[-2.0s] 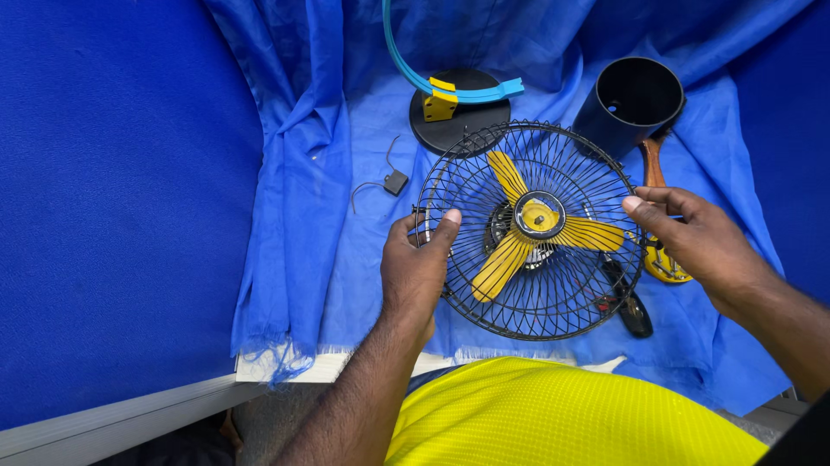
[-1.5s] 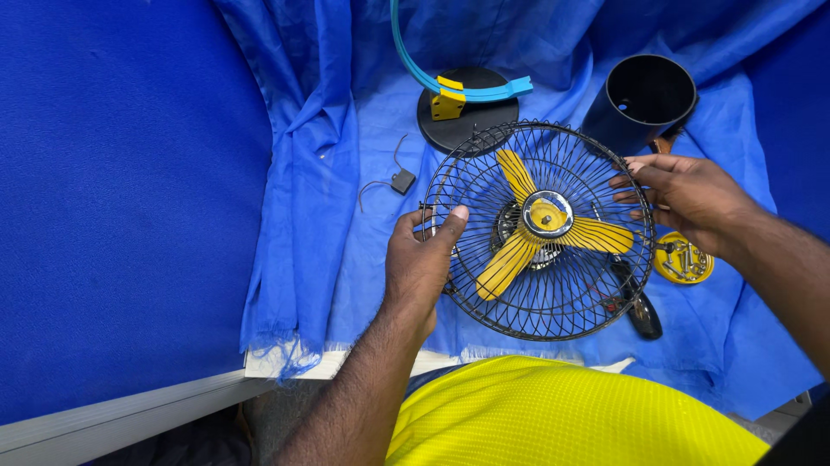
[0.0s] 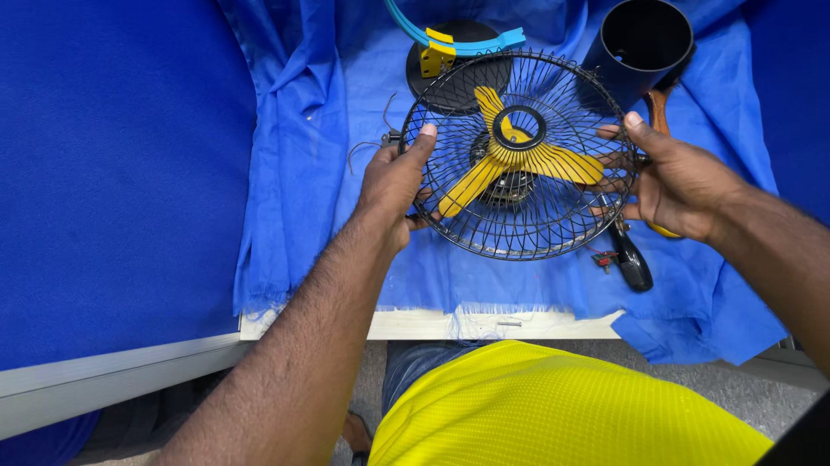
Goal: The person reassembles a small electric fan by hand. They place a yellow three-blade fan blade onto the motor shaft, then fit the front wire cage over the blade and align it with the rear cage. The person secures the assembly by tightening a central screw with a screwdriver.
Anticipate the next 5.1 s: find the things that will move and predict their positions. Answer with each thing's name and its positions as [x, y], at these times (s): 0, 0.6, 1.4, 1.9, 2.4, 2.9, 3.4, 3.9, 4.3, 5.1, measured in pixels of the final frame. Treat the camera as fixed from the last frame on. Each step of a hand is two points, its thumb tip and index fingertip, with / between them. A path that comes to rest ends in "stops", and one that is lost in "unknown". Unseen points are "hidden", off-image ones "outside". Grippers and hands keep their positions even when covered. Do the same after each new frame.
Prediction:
left hand: [431, 128]/[424, 153] [432, 138]/[424, 152] [446, 155]/[398, 150] [448, 156]/[408, 156] [449, 155]/[402, 155] [453, 160]/[408, 154] [452, 162]/[411, 155] [452, 163]/[406, 155] [452, 164]/[408, 154] [452, 177]/[404, 154]
right hand: [629, 118]/[592, 137] [612, 153]/[601, 163] [626, 177]/[639, 164] [618, 195]/[640, 157] [615, 193]/[645, 153] [618, 211]/[645, 167] [616, 209]/[639, 172] [635, 210]/[638, 181] [648, 148]/[638, 152] [611, 126]/[586, 152]

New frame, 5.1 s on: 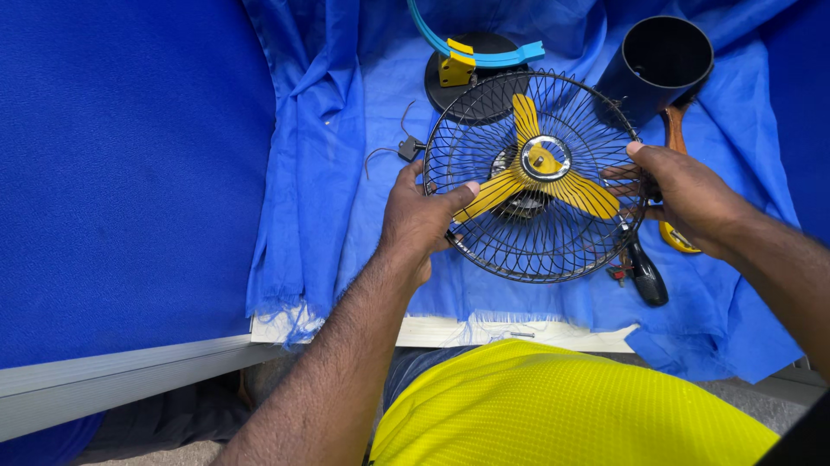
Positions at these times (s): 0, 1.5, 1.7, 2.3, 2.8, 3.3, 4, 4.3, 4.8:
left hand: [474, 191]/[424, 167] [430, 199]/[428, 178] [430, 203]/[428, 189] [428, 196]/[437, 184] [430, 191]/[440, 185] [428, 209]/[440, 202] [421, 212]/[439, 180] [428, 200]/[446, 177] [434, 204]/[446, 177]
right hand: [634, 147]/[606, 171] [611, 158]/[610, 170] [593, 167]/[631, 67] [486, 209]/[493, 110] [494, 207]/[503, 104] [488, 218]/[491, 117] [498, 207]/[506, 106] stops

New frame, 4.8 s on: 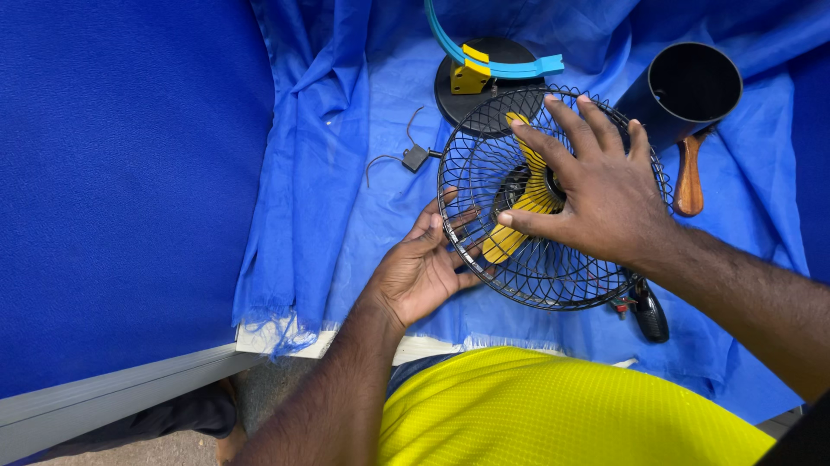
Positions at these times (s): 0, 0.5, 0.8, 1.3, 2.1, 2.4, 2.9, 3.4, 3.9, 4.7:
left hand: [443, 218]/[455, 191] [440, 214]/[451, 192] [442, 213]/[454, 193] [446, 235]/[456, 217] [491, 143]/[434, 150] [509, 167]/[452, 160] [487, 176]/[454, 182] [481, 176]/[440, 180] [499, 178]/[425, 167] [512, 185]/[420, 179]
right hand: [506, 227]/[518, 127] [499, 224]/[517, 125] [500, 225]/[518, 125] [662, 180]/[695, 148] [681, 186]/[647, 188] [675, 168]/[611, 188] [677, 147]/[600, 187] [667, 222]/[648, 217] [661, 231]/[642, 229] [670, 230]/[668, 230]

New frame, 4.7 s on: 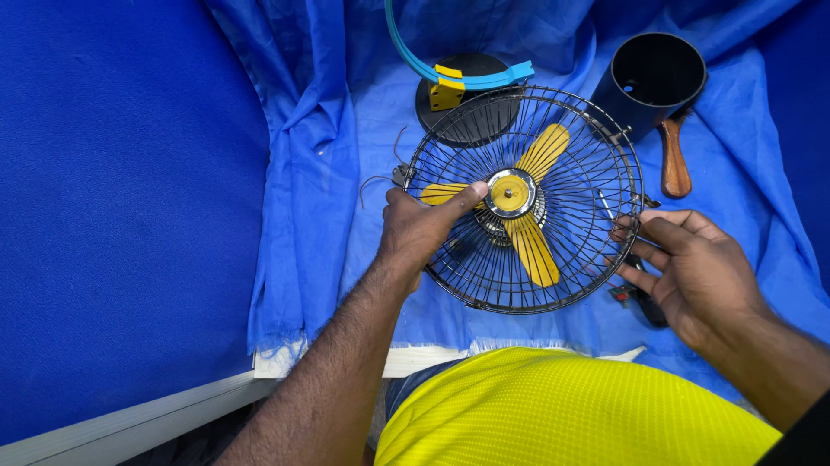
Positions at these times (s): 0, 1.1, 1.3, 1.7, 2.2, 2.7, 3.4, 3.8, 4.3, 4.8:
black wire fan cage with yellow blades and motor: [523, 199] [522, 210] [518, 213] [521, 211] [522, 211] [521, 220] [501, 228] [499, 226] [500, 231] [506, 234]
left hand: [484, 193]/[403, 197] [477, 200]/[403, 172] [474, 201]/[405, 173] [475, 195]/[395, 174] [478, 188]/[394, 176] [481, 194]/[397, 179] [474, 169]/[392, 136] [479, 212]/[383, 180] [481, 214]/[389, 174] [491, 220]/[393, 169]
right hand: [649, 217]/[647, 218] [674, 138]/[687, 121] [590, 108]/[594, 72] [557, 99]/[546, 92] [567, 101]/[565, 85] [577, 112]/[558, 115] [592, 181]/[590, 197] [590, 250]/[586, 269] [590, 157]/[587, 134] [599, 163]/[588, 157]

